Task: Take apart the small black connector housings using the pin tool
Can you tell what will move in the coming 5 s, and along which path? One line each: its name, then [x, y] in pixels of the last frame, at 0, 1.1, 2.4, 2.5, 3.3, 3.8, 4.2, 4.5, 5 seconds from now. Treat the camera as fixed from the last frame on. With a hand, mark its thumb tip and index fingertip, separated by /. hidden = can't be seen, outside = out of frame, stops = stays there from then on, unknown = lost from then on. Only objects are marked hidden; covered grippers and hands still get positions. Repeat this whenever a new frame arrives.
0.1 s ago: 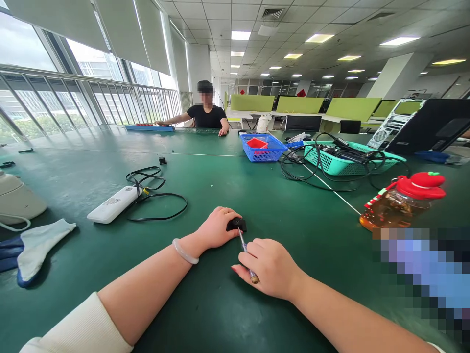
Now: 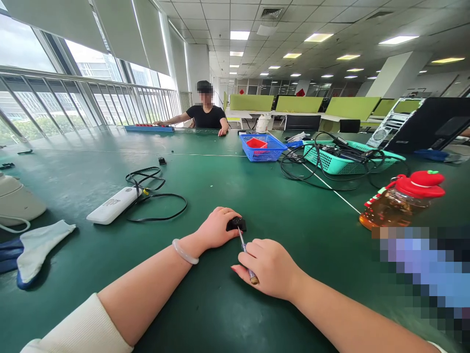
pin tool with purple handle: [246, 256] [256, 246] [264, 232] [262, 234] [261, 239] [255, 253] [260, 236] [252, 253] [261, 243]
right hand: [237, 262]/[249, 267] [249, 243]/[251, 253] [258, 222]/[261, 240] [253, 228]/[258, 244] [251, 233]/[261, 249] [247, 252]/[252, 262] [253, 227]/[257, 245] [244, 252]/[248, 261] [253, 238]/[257, 252]

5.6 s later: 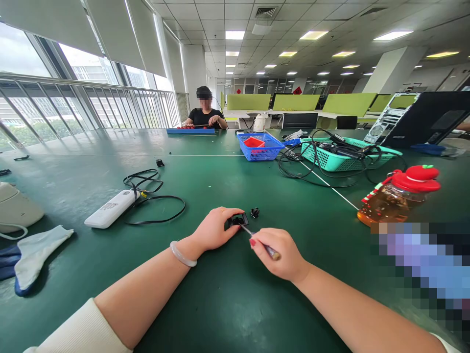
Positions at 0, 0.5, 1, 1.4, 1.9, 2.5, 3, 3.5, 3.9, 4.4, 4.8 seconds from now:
pin tool with purple handle: [260, 242] [281, 215] [279, 216] [280, 214] [279, 217] [262, 231] stops
black connector housing: [236, 221] [235, 222] [236, 224] [236, 224] [234, 224] [232, 222] [237, 231] [215, 242] [132, 246] [97, 259] [96, 258]
small black connector insert with metal pins: [254, 213] [254, 213] [255, 212] [255, 211] [249, 215] [239, 219] hidden hidden hidden [108, 231] [110, 238]
left hand: [238, 225]/[243, 212] [225, 217]/[231, 208] [222, 219]/[232, 214] [232, 216]/[234, 217] [238, 228]/[242, 218] [240, 229]/[241, 212] [245, 237]/[246, 226] [220, 244]/[222, 240] [146, 248]/[147, 242] [121, 228]/[119, 225] [118, 234]/[122, 228]
right hand: [254, 237]/[259, 252] [280, 204]/[278, 222] [277, 206]/[276, 223] [278, 205]/[277, 222] [277, 206]/[277, 222] [257, 228]/[261, 243] stops

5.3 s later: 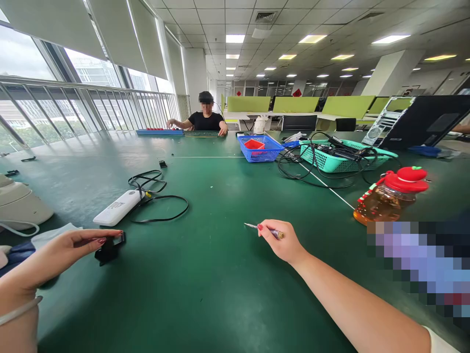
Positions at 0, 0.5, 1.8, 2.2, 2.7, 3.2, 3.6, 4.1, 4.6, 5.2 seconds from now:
black connector housing: [109, 251] [108, 252] [117, 240] [125, 236] [118, 252] [118, 244] [117, 245] [119, 242] [121, 243] [141, 237]
left hand: [110, 240]/[120, 234] [110, 244]/[113, 240] [134, 233]/[131, 225] [130, 233]/[132, 225] [124, 221]/[133, 210] [128, 242]/[131, 229] [126, 245]/[131, 230] [129, 237]/[132, 229] [130, 239]/[133, 228] [147, 238]/[148, 231]

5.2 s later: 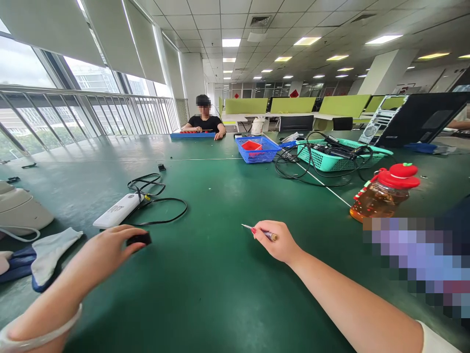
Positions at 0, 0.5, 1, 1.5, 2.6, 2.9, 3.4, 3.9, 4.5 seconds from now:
pin tool with purple handle: [259, 231] [258, 228] [261, 234] [255, 249] [251, 250] [252, 249] [252, 248] [252, 249] [255, 242]
black connector housing: [140, 239] [241, 229] [234, 226] stops
left hand: [146, 240]/[147, 234] [243, 231]/[243, 230] [240, 236]/[240, 220] [240, 234]/[240, 222] stops
right hand: [252, 228]/[258, 242] [251, 224]/[249, 235] [256, 236]/[249, 236] [242, 252]/[251, 255] [243, 248]/[251, 255] [243, 246]/[251, 254] [244, 244]/[251, 252] [243, 246]/[251, 253] [248, 238]/[250, 247]

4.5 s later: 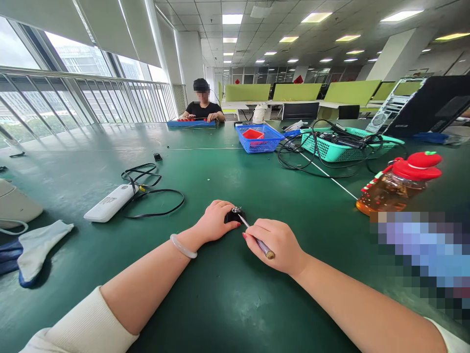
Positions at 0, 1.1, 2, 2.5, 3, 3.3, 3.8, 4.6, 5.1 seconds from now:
pin tool with purple handle: [256, 236] [267, 215] [260, 223] [264, 225] [270, 222] [265, 220] [260, 233] [270, 217] [273, 219]
left hand: [238, 224]/[238, 213] [239, 223]/[242, 204] [235, 216]/[238, 204] [240, 218]/[243, 203] [241, 225]/[246, 204] [236, 221]/[241, 204] [238, 223]/[242, 207] [242, 227]/[246, 212] [242, 227]/[247, 213]
right hand: [248, 232]/[251, 242] [262, 211]/[259, 219] [254, 223]/[252, 228] [257, 222]/[254, 228] [263, 214]/[260, 225] [259, 212]/[258, 226] [255, 229]/[252, 240] [266, 205]/[265, 221] [270, 209]/[267, 226]

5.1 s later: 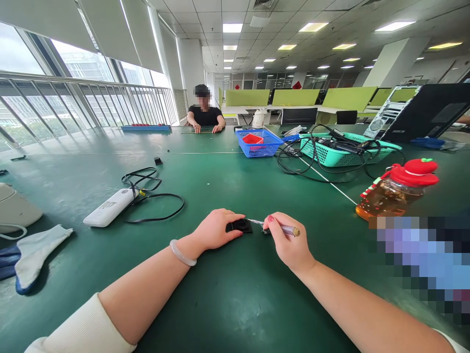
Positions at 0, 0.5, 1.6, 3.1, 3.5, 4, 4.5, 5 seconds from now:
pin tool with purple handle: [273, 226] [273, 225] [281, 220] [284, 218] [280, 219] stops
black connector housing: [239, 227] [238, 225] [241, 232] [189, 250] [119, 246] [114, 247] stops
small black connector insert with metal pins: [266, 230] [266, 230] [253, 230] hidden hidden [100, 238] [104, 239] hidden
left hand: [242, 233]/[247, 218] [242, 229]/[246, 214] [248, 241]/[253, 222] [190, 252]/[196, 248] [124, 243]/[130, 242] [113, 240]/[105, 232] [105, 241]/[106, 232] [106, 240]/[114, 232]
right hand: [270, 216]/[267, 232] [272, 214]/[268, 231] [280, 204]/[277, 226] [285, 200]/[281, 220] [281, 201]/[278, 220] stops

